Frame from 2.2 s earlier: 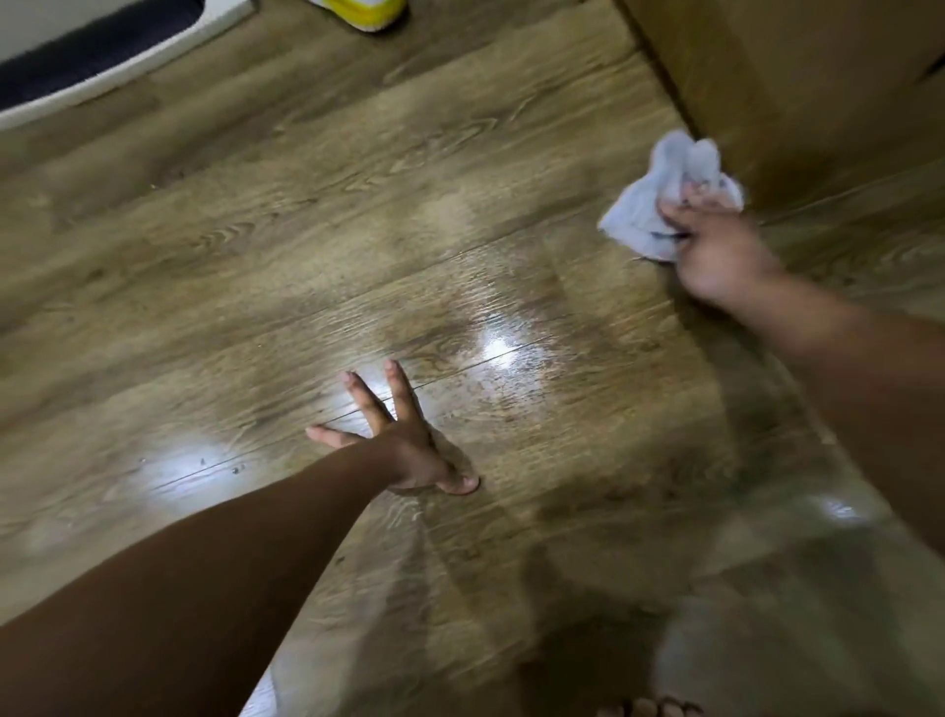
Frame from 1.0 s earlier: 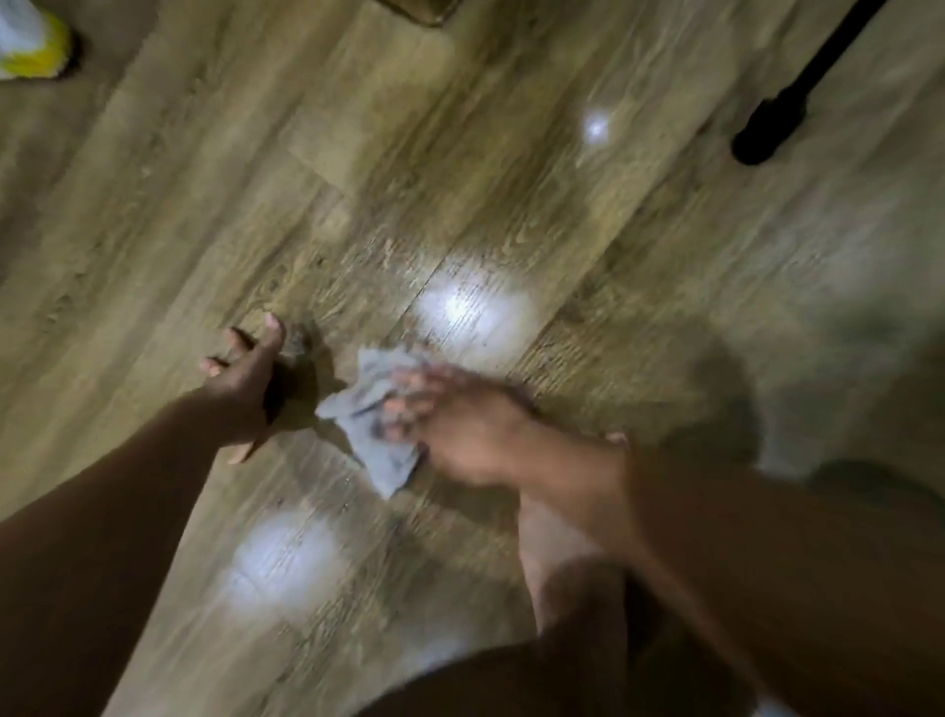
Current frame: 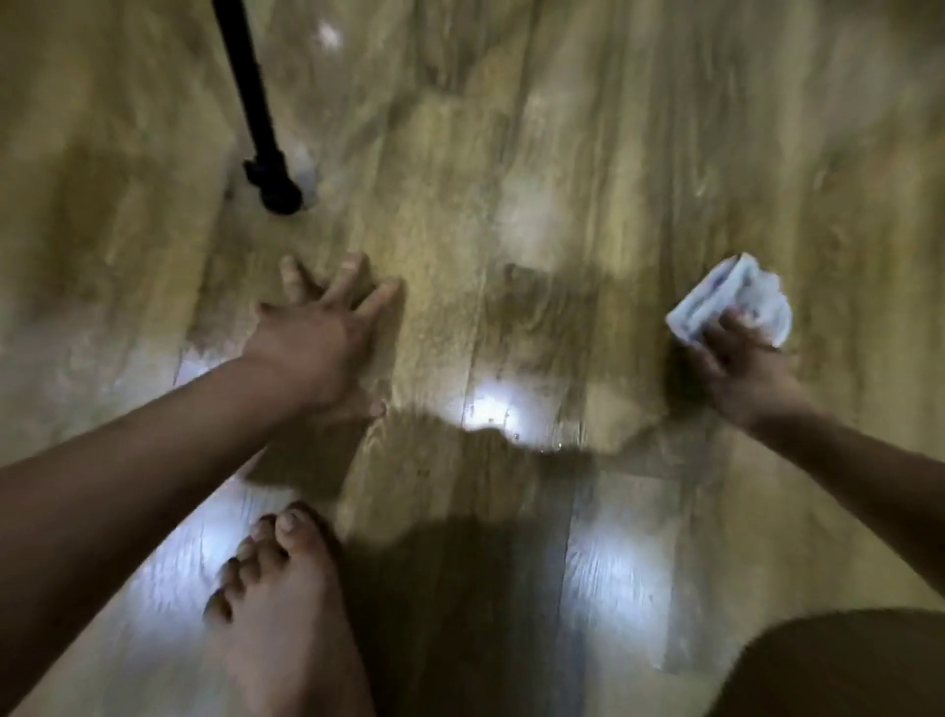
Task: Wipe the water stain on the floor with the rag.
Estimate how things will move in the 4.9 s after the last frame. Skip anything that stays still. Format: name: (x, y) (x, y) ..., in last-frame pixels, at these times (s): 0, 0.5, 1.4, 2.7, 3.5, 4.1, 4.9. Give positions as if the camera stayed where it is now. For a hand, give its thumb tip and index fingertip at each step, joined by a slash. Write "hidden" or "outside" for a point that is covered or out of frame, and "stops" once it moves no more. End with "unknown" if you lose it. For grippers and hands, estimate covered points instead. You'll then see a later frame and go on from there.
light gray rag: (732, 303) (620, 291) (740, 263) (804, 237) outside (523, 91) outside
left hand: (389, 410)/(394, 275) (369, 403)/(380, 276) (405, 285)/(433, 190) (521, 205)/(501, 150) (507, 229)/(495, 170) (508, 224)/(490, 177) unknown
right hand: (690, 341)/(697, 326) (647, 350)/(650, 310) (724, 305)/(723, 286) (730, 235)/(741, 230) outside (519, 117)/(506, 137) unknown

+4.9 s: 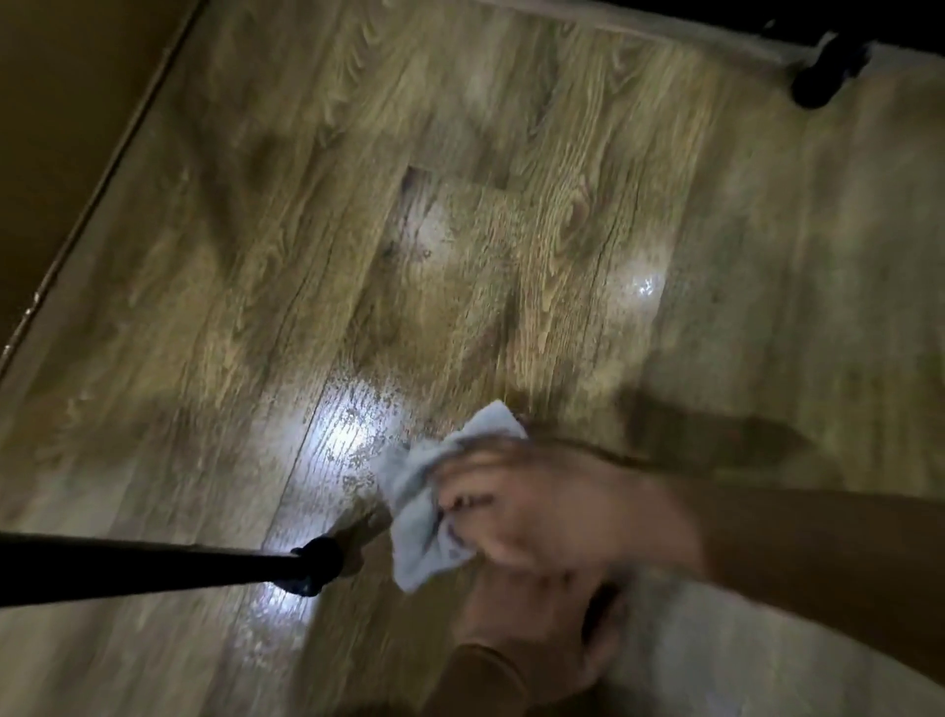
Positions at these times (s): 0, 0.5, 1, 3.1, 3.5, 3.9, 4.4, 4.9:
light gray rag: (593, 258) (563, 156) (905, 252) hidden hidden hidden (756, 148) (822, 500)

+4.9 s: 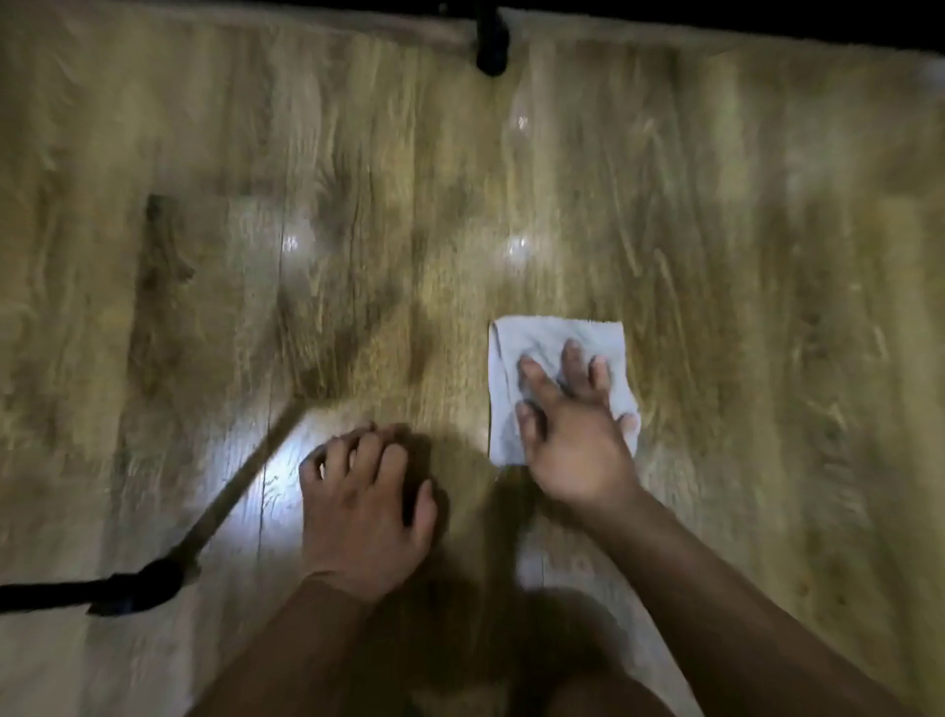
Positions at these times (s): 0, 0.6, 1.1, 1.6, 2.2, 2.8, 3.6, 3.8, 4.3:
light gray rag: (561, 387) (604, 133) (662, 350) (774, 670) (728, 215) (706, 414) (690, 223) (688, 200) (690, 199)
left hand: (432, 484)/(402, 453) (534, 395)/(529, 236) (552, 407)/(523, 236) (556, 412)/(519, 230) (579, 411)/(516, 228) (560, 407)/(520, 237) (564, 411)/(513, 234) (551, 409)/(519, 236) (544, 409)/(514, 235)
right hand: (526, 399)/(525, 351) (584, 160)/(572, 134) (620, 340)/(609, 295) (726, 685)/(747, 648) (688, 224)/(697, 186) (663, 433)/(675, 384) (652, 229)/(651, 185) (653, 206)/(648, 163) (663, 220)/(659, 180)

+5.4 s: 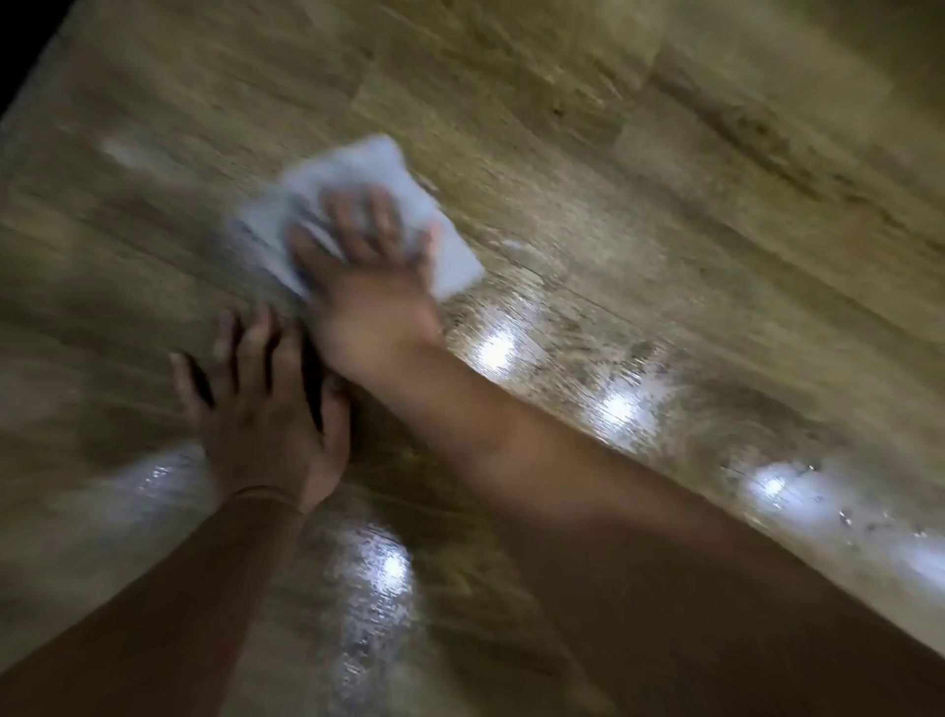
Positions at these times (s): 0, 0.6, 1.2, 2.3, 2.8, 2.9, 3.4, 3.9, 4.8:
light gray rag: (357, 237) (777, 441) (806, 395) (835, 468) outside outside outside (819, 537) (851, 280)
left hand: (324, 382)/(285, 342) (318, 381)/(280, 330) (323, 378)/(282, 334) (358, 379)/(298, 346) unknown
right hand: (306, 287)/(292, 226) (730, 437)/(779, 415) (774, 428)/(788, 381) (784, 498)/(789, 439) outside outside/(921, 633) (941, 257)/(943, 207) (837, 549)/(797, 501) (808, 298)/(827, 239)

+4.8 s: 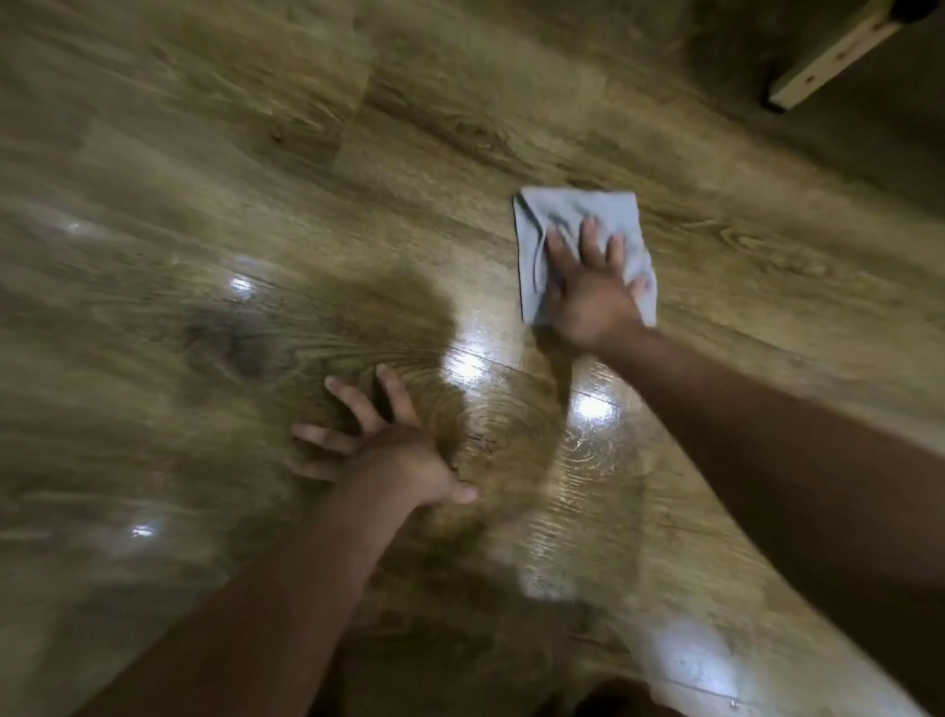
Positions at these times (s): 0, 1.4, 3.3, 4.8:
light gray rag: (583, 254) (347, 326) (519, 443) outside
left hand: (487, 485)/(374, 355) (327, 417)/(218, 269) outside/(131, 704) unknown
right hand: (551, 275)/(559, 221) (354, 407)/(299, 364) (497, 490)/(481, 435) outside

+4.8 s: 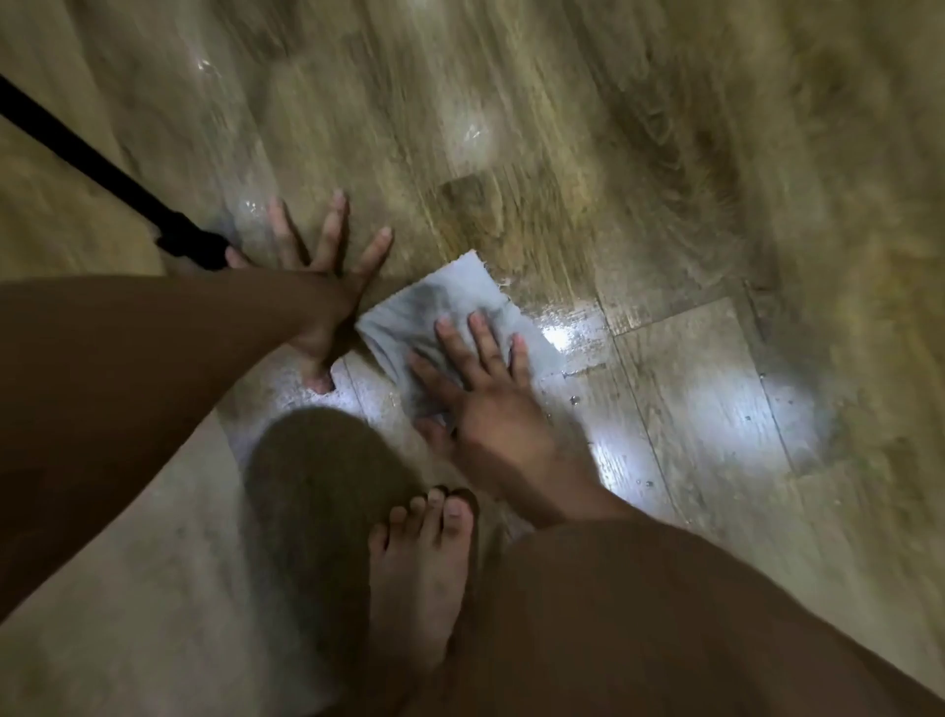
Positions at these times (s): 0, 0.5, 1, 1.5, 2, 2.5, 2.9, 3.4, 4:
light gray rag: (455, 334) (471, 320) (472, 352) (652, 132) (491, 282) (556, 252) (597, 285) (852, 230) (550, 74)
right hand: (416, 412)/(408, 351) (501, 337)/(492, 325) (490, 334)/(510, 349) (604, 249)/(584, 213) (530, 283)/(520, 277) (602, 314)/(597, 275) (528, 372)/(539, 326) (807, 254)/(826, 239) (547, 130)/(546, 92)

